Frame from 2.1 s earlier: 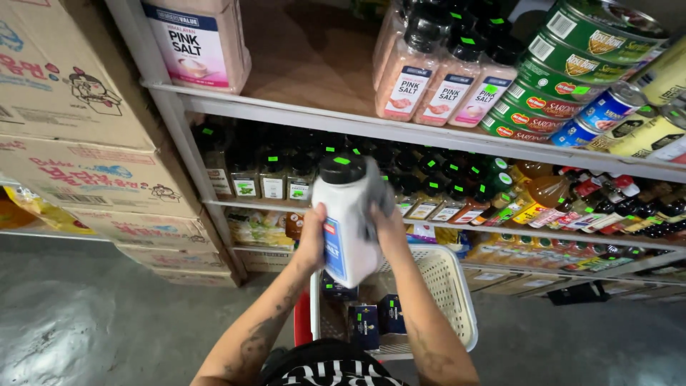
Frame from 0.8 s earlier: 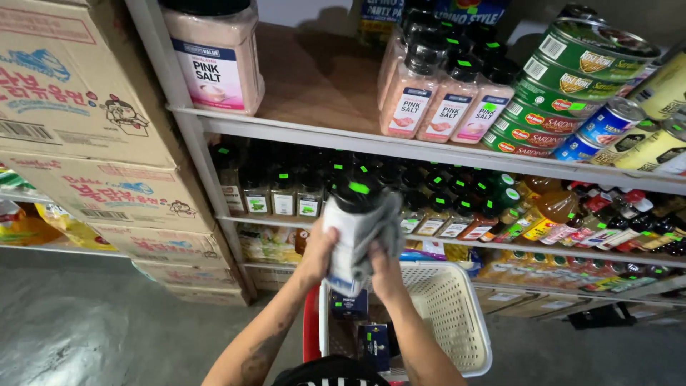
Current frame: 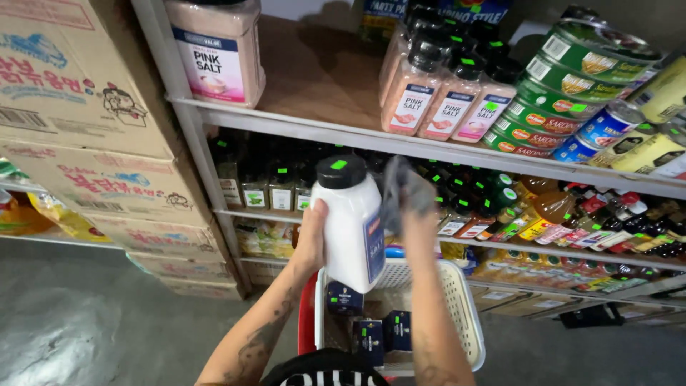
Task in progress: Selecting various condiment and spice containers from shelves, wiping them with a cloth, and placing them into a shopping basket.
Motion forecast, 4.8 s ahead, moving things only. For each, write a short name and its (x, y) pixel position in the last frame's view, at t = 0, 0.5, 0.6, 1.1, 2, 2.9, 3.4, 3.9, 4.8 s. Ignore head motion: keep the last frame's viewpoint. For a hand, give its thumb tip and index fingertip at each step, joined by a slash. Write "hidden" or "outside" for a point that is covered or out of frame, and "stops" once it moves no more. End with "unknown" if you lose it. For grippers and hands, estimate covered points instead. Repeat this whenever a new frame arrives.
white Badia kosher salt jar with black lid: (349, 223) (343, 213) (339, 213) (370, 100) (397, 52) (391, 54) (392, 58) (385, 50) (385, 50)
grey cloth: (403, 191) (380, 218) (380, 241) (391, 171) (385, 119) (392, 147) (390, 148) (388, 150) (364, 314)
left hand: (321, 201)/(341, 193) (309, 194)/(342, 189) (304, 191)/(338, 185) (369, 156)/(351, 89) (403, 80)/(372, 36) (381, 109)/(359, 54) (382, 113)/(358, 55) (383, 115)/(358, 58) (356, 344)/(346, 330)
right hand: (399, 198)/(416, 177) (364, 240)/(377, 194) (357, 267)/(365, 216) (352, 185)/(410, 143) (386, 139)/(407, 118) (387, 160)/(400, 113) (384, 159)/(396, 115) (381, 162)/(392, 117) (358, 323)/(387, 305)

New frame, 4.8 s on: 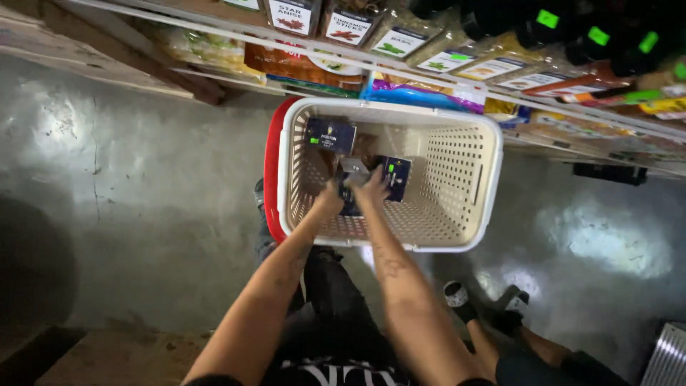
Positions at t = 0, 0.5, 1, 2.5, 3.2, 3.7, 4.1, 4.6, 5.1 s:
grey cloth: (355, 174) (354, 184) (386, 192) hidden (321, 121) (330, 197) (404, 203) (378, 203) (357, 255)
navy Morton kosher salt box: (352, 195) (349, 193) (358, 185) (301, 156) (224, 263) hidden hidden (196, 193) (181, 146)
left hand: (342, 199)/(333, 182) (336, 209)/(331, 172) (358, 224)/(347, 149) (300, 134)/outside (329, 202)/(289, 117) (285, 131)/outside (276, 131)/outside (157, 96)/outside (217, 157)/(281, 46)
right hand: (346, 182)/(383, 167) (343, 197)/(377, 162) (370, 219)/(385, 140) (437, 145)/(426, 91) (282, 136)/(279, 34) (258, 216)/(277, 179) (305, 186)/(387, 151) (405, 165)/(350, 135) (275, 323)/(376, 161)

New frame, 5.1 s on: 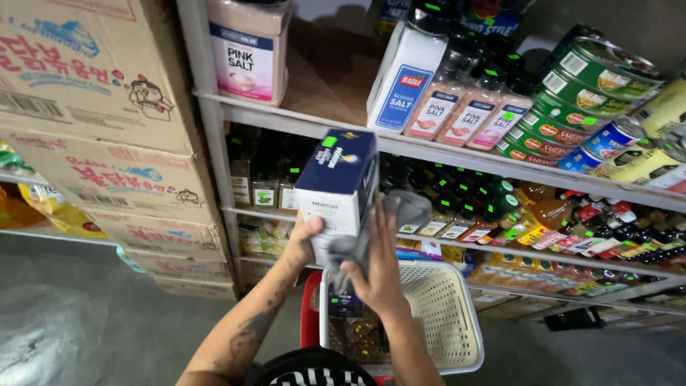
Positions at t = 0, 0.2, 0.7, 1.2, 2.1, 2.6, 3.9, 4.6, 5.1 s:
grey cloth: (377, 231) (374, 207) (373, 226) (348, 243) (419, 247) (364, 175) (363, 139) (333, 140) (346, 144)
navy Morton kosher salt box: (338, 193) (341, 218) (332, 216) (332, 203) (362, 199) (370, 97) (344, 68) (339, 63) (337, 46)
left hand: (320, 226)/(333, 196) (309, 233)/(338, 216) (295, 227)/(323, 211) (311, 215)/(306, 188) (376, 245)/(304, 185) (334, 149)/(305, 61) (321, 106)/(293, 74) (315, 102)/(295, 100) (315, 84)/(300, 76)
right hand: (354, 262)/(376, 204) (358, 224)/(393, 174) (385, 208)/(380, 188) (376, 231)/(391, 187) (388, 237)/(384, 204) (383, 161)/(404, 145) (364, 122)/(383, 119) (333, 145)/(343, 118) (325, 136)/(329, 100)

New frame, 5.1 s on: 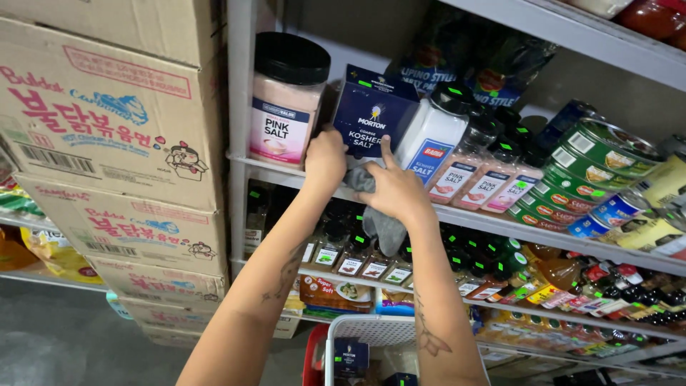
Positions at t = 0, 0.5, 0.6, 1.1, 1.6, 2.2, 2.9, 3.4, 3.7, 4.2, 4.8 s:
grey cloth: (377, 209) (381, 210) (382, 210) (381, 213) (388, 307) (374, 351) (373, 356) (446, 309) (395, 286) (388, 278) (430, 257)
navy Morton kosher salt box: (372, 116) (375, 114) (376, 115) (376, 117) hidden hidden hidden hidden (423, 151) stops
navy Morton kosher salt box: (350, 358) (350, 358) (350, 358) (350, 358) (350, 358) (339, 353) (361, 350) (391, 325) (369, 303) (362, 265) (362, 282)
left hand: (345, 146)/(331, 138) (345, 144)/(334, 136) (345, 144)/(334, 136) (346, 145)/(334, 135) (381, 246)/(383, 238) (337, 364)/(320, 364) (366, 384)/(336, 338) (386, 354)/(361, 305) (377, 326)/(349, 280) (357, 265)/(333, 246) (355, 267)/(336, 246)
right hand: (358, 200)/(363, 165) (357, 203)/(361, 158) (357, 204)/(361, 158) (358, 204)/(362, 159) (376, 295)/(379, 266) (359, 357)/(355, 332) (378, 367)/(383, 331) (429, 316)/(437, 271) (402, 270)/(398, 254) (356, 300)/(373, 269) (384, 273)/(402, 249)

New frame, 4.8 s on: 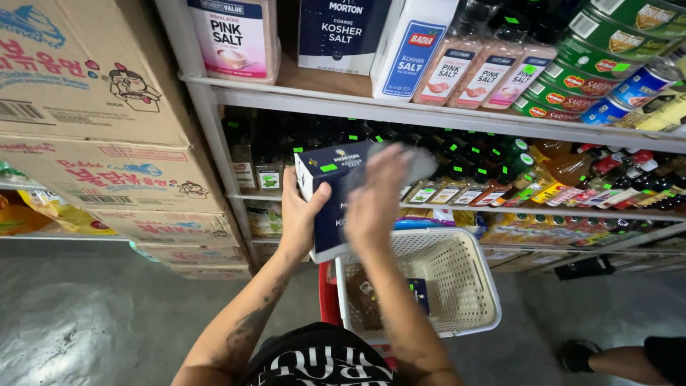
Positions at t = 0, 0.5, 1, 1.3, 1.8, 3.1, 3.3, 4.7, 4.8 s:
grey cloth: (402, 168) (377, 276) (357, 285) (386, 207) (375, 233) (396, 257) (390, 247) (366, 148) (366, 148)
navy Morton kosher salt box: (338, 198) (361, 192) (367, 200) (344, 204) (329, 193) (370, 184) (361, 167) (359, 31) (353, 31)
left hand: (328, 185)/(312, 168) (329, 171)/(318, 128) (337, 252)/(333, 150) (302, 224)/(326, 192) (273, 195)/(311, 176) (348, 201)/(324, 154) (384, 231)/(316, 165) (326, 92)/(286, 21) (327, 90)/(290, 29)
right hand: (359, 189)/(373, 163) (398, 221)/(370, 210) (392, 242)/(371, 228) (394, 199)/(425, 150) (387, 184)/(381, 160) (369, 224)/(367, 193) (374, 220)/(377, 192) (363, 92)/(400, 73) (364, 89)/(402, 67)

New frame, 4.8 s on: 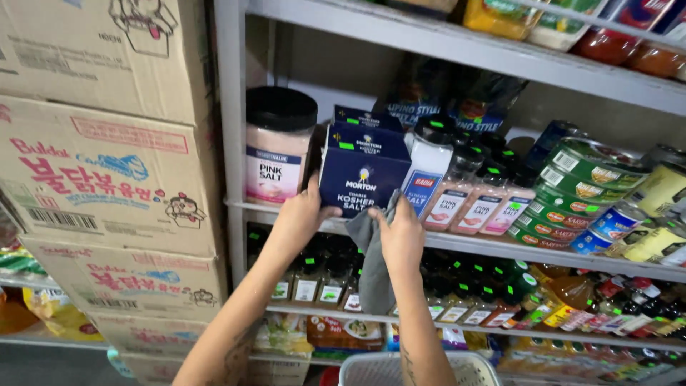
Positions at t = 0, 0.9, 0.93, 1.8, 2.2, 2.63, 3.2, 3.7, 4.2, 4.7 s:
grey cloth: (373, 257) (364, 275) (364, 276) (362, 280) (371, 282) (372, 271) (376, 268) (379, 268) (377, 261) (408, 343)
navy Morton kosher salt box: (363, 174) (363, 170) (363, 168) (360, 169) (361, 165) (363, 156) (363, 151) (362, 151) (359, 149) hidden
left hand: (340, 211)/(314, 168) (345, 204)/(315, 192) (345, 204)/(315, 192) (331, 196)/(320, 187) (336, 192)/(324, 190) (338, 185)/(326, 181) (341, 181)/(330, 177) (339, 184)/(330, 176) (334, 182)/(327, 173) (401, 324)/(400, 311)
right hand: (371, 210)/(400, 194) (372, 222)/(379, 202) (371, 223)/(377, 203) (366, 230)/(364, 208) (367, 223)/(367, 202) (367, 210)/(368, 190) (367, 207)/(375, 187) (365, 208)/(371, 188) (361, 206)/(367, 195) (413, 313)/(414, 312)

